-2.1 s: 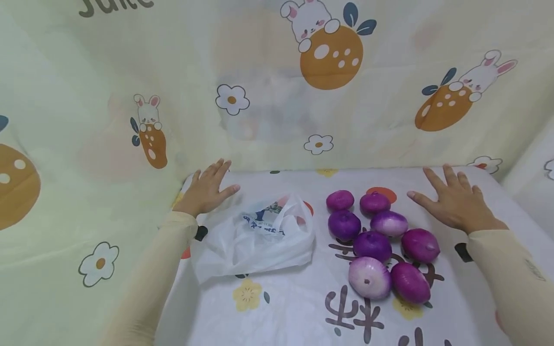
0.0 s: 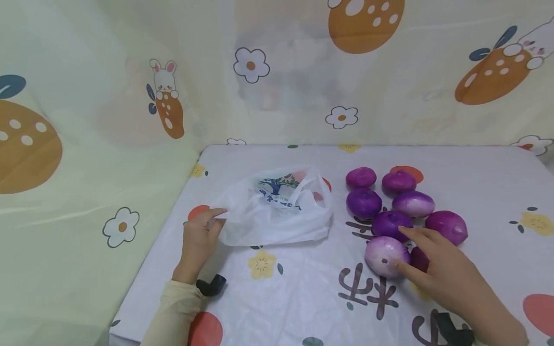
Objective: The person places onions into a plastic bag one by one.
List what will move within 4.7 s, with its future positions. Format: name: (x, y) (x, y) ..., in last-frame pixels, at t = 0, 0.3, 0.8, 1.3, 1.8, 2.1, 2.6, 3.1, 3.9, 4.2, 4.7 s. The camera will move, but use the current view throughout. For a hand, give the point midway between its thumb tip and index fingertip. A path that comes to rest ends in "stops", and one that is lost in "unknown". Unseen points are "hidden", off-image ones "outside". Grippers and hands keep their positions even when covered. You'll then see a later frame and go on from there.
pale purple-white onion: (387, 257) (387, 257) (387, 256) (382, 253) (380, 250) (377, 244) (370, 234) (358, 222) (331, 206) (321, 203) (312, 199)
right hand: (400, 245) (395, 250) (389, 251) (381, 249) (381, 246) (376, 240) (367, 231) (356, 218) (331, 203) (321, 200) (311, 197)

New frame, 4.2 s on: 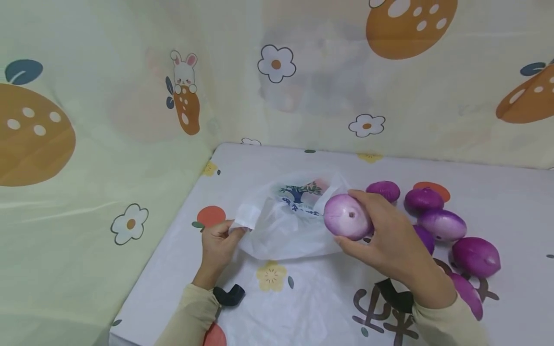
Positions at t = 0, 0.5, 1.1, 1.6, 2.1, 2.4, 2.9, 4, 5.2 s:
white plastic bag: (294, 219) (294, 220) (292, 221) (289, 221) (286, 221) (283, 219) (290, 209) (297, 211) (299, 215)
pale purple-white onion: (347, 217) (337, 213) (326, 208) (317, 212) (311, 214) (305, 216) (297, 218) (288, 233) (286, 240)
right hand: (349, 216) (338, 211) (326, 206) (319, 208) (314, 211) (309, 212) (304, 215) (295, 229) (294, 237)

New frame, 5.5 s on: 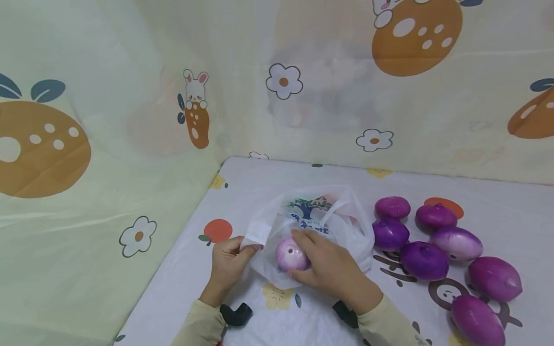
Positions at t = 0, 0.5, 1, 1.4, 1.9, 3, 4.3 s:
right hand: (300, 249) (315, 243) (359, 245) (410, 256) (463, 280) (468, 304) (468, 302)

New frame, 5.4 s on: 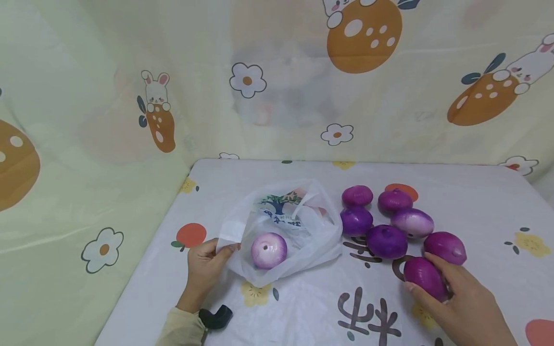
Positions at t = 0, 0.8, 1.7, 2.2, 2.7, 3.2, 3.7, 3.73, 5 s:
magenta onion: (426, 279) (418, 272) (406, 263) (397, 260) (389, 256) (376, 251) (363, 245) (362, 245) (333, 235)
right hand: (419, 266) (415, 261) (399, 255) (390, 250) (382, 248) (371, 244) (358, 237) (358, 236) (331, 229)

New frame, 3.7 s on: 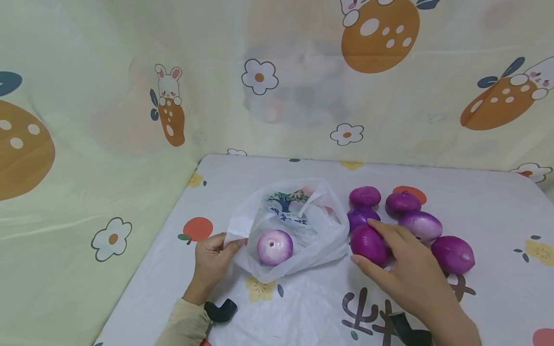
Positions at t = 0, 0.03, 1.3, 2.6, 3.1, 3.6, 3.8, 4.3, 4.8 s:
magenta onion: (370, 246) (370, 246) (340, 236) (322, 228) (313, 227) (309, 231) (308, 232) (307, 236) (307, 240)
right hand: (366, 238) (365, 238) (338, 229) (320, 223) (313, 223) (308, 228) (309, 230) (308, 232) (307, 236)

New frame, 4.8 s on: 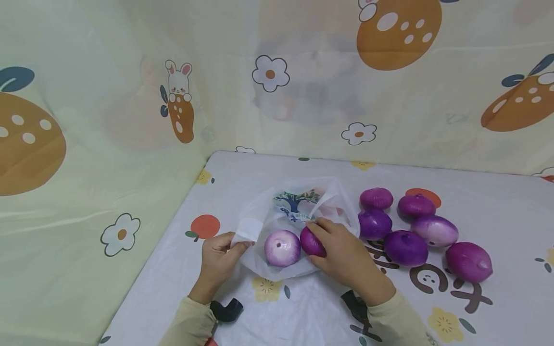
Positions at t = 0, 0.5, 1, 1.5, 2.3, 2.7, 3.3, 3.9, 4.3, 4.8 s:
magenta onion: (469, 261) (469, 261) (469, 261) (469, 261) (469, 261) (467, 261) (467, 259) (474, 256) (475, 254) (475, 251)
right hand: (316, 238) (315, 240) (325, 230) (384, 217) (463, 232) (460, 240) (461, 245) (468, 243) (469, 241) (469, 239)

